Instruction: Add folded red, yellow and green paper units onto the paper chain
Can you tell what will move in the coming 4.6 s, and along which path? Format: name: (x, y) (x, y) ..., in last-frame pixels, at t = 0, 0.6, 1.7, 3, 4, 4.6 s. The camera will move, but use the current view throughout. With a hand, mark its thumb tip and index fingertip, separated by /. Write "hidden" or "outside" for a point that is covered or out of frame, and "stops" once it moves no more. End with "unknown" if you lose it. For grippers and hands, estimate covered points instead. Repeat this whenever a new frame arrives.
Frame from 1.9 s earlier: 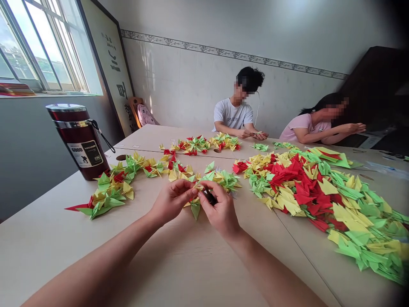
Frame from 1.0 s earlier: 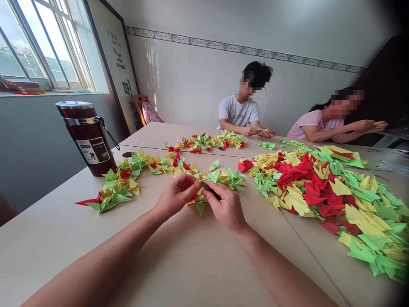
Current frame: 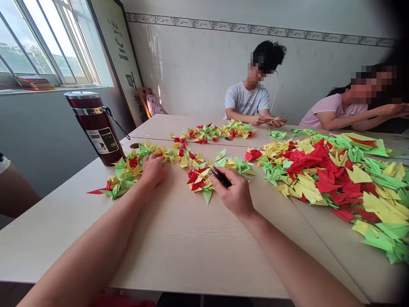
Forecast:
green folded paper unit: hidden (182, 153) (203, 164) (205, 172) (180, 170) (180, 170)
yellow folded paper unit: hidden hidden hidden hidden (165, 156) (201, 178)
left hand: (166, 164)/(167, 161) (182, 156)/(181, 154) (203, 169)/(201, 168) (202, 176)/(205, 156) (167, 159)/(169, 156) (197, 176)/(203, 173)
right hand: (214, 177)/(212, 171) (210, 176)/(209, 166) (210, 175)/(206, 172) (210, 177)/(204, 173) (211, 175)/(210, 171) (208, 181)/(203, 171)

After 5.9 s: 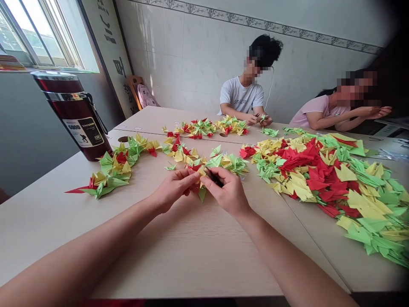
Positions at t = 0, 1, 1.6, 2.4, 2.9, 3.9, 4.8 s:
small black snips: (213, 177) (209, 177) (225, 167) (223, 168) (219, 170) (206, 178) (205, 179)
left hand: (201, 173)/(199, 182) (202, 174)/(195, 175) (178, 171)/(190, 161) (169, 160)/(173, 152) (159, 161)/(147, 148) (161, 160)/(149, 147) (159, 158)/(156, 151)
right hand: (203, 179)/(203, 174) (205, 177)/(199, 170) (219, 165)/(218, 157) (216, 167)/(216, 159) (211, 170)/(212, 162) (203, 181)/(202, 170) (201, 183)/(198, 171)

